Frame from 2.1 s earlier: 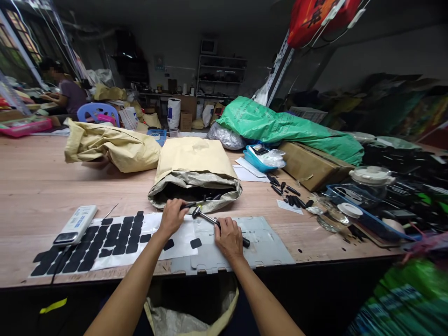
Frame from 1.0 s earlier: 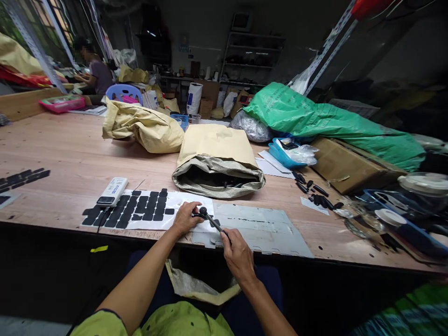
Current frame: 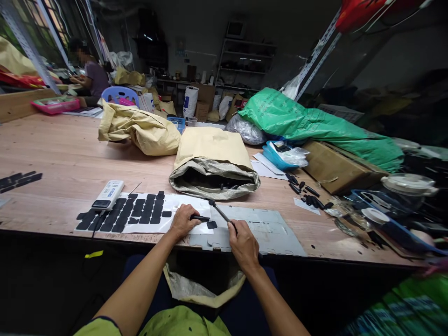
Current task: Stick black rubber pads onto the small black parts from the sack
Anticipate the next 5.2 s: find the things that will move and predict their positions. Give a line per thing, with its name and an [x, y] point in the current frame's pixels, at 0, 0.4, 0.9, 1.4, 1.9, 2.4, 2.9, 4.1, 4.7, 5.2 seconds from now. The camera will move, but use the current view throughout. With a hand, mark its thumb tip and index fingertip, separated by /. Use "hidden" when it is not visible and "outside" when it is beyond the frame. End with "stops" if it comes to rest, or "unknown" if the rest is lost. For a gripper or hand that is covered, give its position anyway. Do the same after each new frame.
small hammer with black grip: [230, 222] [236, 218] [235, 217] [234, 217] [236, 218] [235, 218] [218, 229] [230, 209] stops
slim black plastic part: [198, 218] [200, 217] [201, 269] hidden hidden hidden hidden hidden hidden hidden
slim black plastic part: hidden hidden hidden [219, 184] [210, 198] [197, 217] [194, 217] [196, 215] [200, 275] hidden
left hand: [198, 220]/[199, 218] [199, 219]/[200, 218] [201, 275]/[204, 267] [224, 186]/[220, 186] [211, 201]/[210, 199] [199, 220]/[199, 216] [197, 219]/[199, 216] [196, 216]/[197, 216] [202, 277]/[201, 278] [219, 242]/[219, 243]
right hand: [230, 224]/[228, 222] [233, 217]/[233, 214] [233, 217]/[233, 214] [233, 217]/[234, 214] [233, 217]/[234, 214] [232, 216]/[233, 213] [221, 233]/[218, 230] [228, 207]/[227, 206] stops

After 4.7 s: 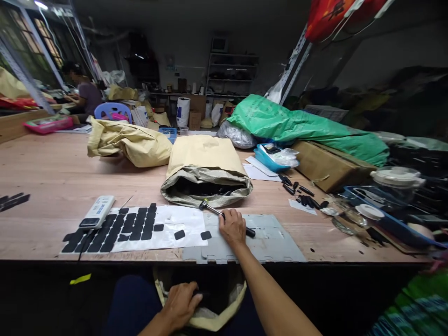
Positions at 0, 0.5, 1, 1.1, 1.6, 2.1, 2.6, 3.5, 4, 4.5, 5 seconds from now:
small hammer with black grip: [225, 217] [224, 216] [223, 215] [224, 216] [225, 216] [225, 218] [210, 240] [220, 233] [233, 222] stops
slim black plastic part: hidden hidden hidden hidden [193, 224] [193, 224] [190, 225] [192, 227] [191, 220] [191, 220] [208, 296]
left hand: [199, 295]/[199, 295] [212, 254]/[213, 255] [181, 191]/[178, 191] [180, 191]/[177, 191] [190, 227]/[191, 223] [193, 228]/[192, 224] [194, 230]/[192, 225] [193, 231]/[192, 227] [188, 217]/[189, 228] [187, 216]/[187, 228] [206, 296]/[207, 293]
right hand: [221, 215]/[222, 213] [222, 216]/[223, 214] [222, 215]/[222, 214] [222, 215]/[222, 214] [221, 215]/[222, 214] [222, 217]/[223, 215] [211, 243]/[208, 239] [221, 234]/[218, 230] [229, 222]/[229, 217] stops

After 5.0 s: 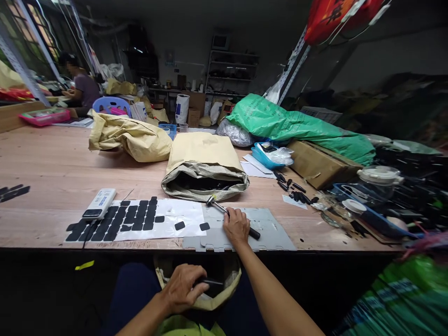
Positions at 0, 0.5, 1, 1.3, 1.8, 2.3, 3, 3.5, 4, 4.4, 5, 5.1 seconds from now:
small hammer with black grip: [231, 217] [231, 215] [229, 215] [230, 215] [230, 215] [231, 217] [230, 220] [206, 235] [207, 236] [223, 220] [228, 212] [227, 213]
slim black plastic part: hidden hidden hidden hidden hidden [192, 205] [189, 224] [187, 222] [187, 222] [188, 223] [202, 275] [197, 274]
left hand: [205, 281]/[205, 278] [212, 226]/[212, 227] [202, 189]/[206, 190] [203, 192]/[206, 190] [204, 191]/[205, 189] [191, 207]/[193, 205] [188, 227]/[189, 222] [189, 227]/[189, 223] [189, 227]/[190, 223] [188, 226]/[189, 223] [198, 273]/[202, 267] [197, 276]/[200, 272]
right hand: [227, 215]/[227, 210] [227, 215]/[227, 210] [227, 215]/[227, 211] [226, 215]/[227, 211] [226, 215]/[227, 211] [226, 215]/[227, 211] [227, 220]/[225, 214] [208, 238]/[203, 231] [210, 240]/[206, 233] [221, 219]/[219, 213] [225, 212]/[225, 208] [225, 212]/[225, 208]

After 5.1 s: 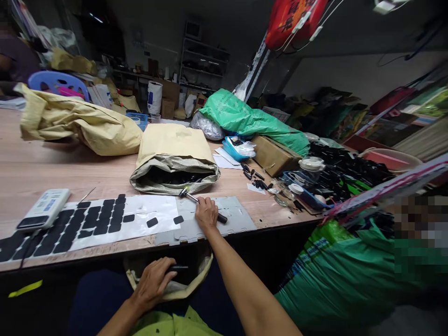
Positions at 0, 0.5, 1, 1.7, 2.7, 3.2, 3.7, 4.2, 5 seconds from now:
small hammer with black grip: [202, 204] [204, 206] [204, 206] [205, 206] [181, 229] [186, 230] [198, 213] stops
slim black plastic part: hidden hidden hidden [164, 218] [160, 218] [163, 218] [164, 219] [176, 248] hidden
left hand: [173, 270]/[177, 265] [178, 206]/[180, 205] [171, 180]/[168, 180] [165, 220]/[165, 216] [165, 221]/[164, 218] [164, 221]/[165, 217] [164, 221]/[164, 219] [174, 251]/[174, 248] [176, 185]/[175, 186]
right hand: [199, 204]/[200, 201] [200, 205]/[200, 201] [200, 205]/[200, 201] [199, 205]/[200, 201] [184, 230]/[179, 224] [188, 231]/[184, 226] [196, 211]/[194, 206] stops

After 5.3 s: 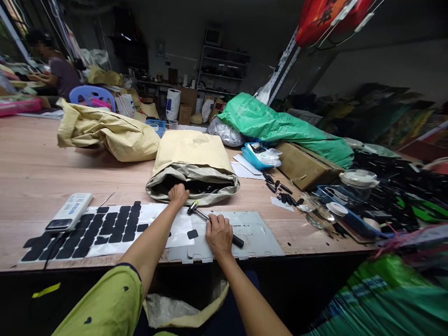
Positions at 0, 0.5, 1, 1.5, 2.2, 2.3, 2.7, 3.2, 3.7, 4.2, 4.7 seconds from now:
small hammer with black grip: [214, 223] [215, 223] [215, 225] [197, 241] [203, 239] [207, 231] [214, 222] stops
slim black plastic part: hidden [176, 227] [177, 229] [175, 227] [177, 228] [177, 228] [178, 226] [194, 294] hidden hidden hidden
left hand: [188, 190]/[185, 191] [177, 229]/[176, 226] [177, 231]/[178, 228] [177, 231]/[179, 226] [178, 231]/[178, 226] [177, 231]/[178, 227] [177, 229]/[177, 227] [192, 295]/[193, 292] [191, 300]/[197, 289] [174, 182]/[171, 187] [173, 184]/[171, 187]
right hand: [210, 222]/[209, 217] [209, 222]/[210, 217] [211, 222]/[209, 217] [199, 244]/[195, 236] [204, 240]/[201, 233] [206, 232]/[204, 225] [209, 220]/[208, 215] stops

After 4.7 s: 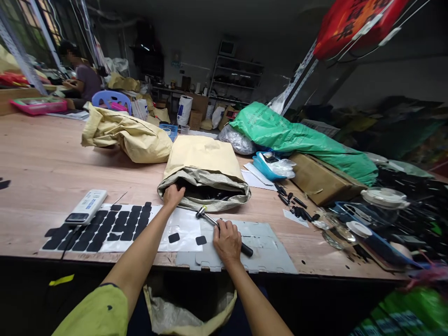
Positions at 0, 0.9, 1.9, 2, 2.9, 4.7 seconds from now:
small hammer with black grip: [222, 229] [218, 234] [205, 249] [209, 247] [224, 232] [223, 232]
slim black plastic part: hidden [183, 233] [180, 231] [181, 232] [193, 273] hidden
left hand: [184, 188]/[181, 190] [185, 235]/[185, 232] [182, 236]/[183, 232] [182, 235]/[183, 232] [197, 281]/[195, 273] [185, 190]/[179, 190]
right hand: [217, 227]/[217, 224] [215, 231]/[213, 225] [208, 252]/[203, 242] [210, 248]/[206, 239] [218, 229]/[218, 224] [218, 229]/[218, 226]

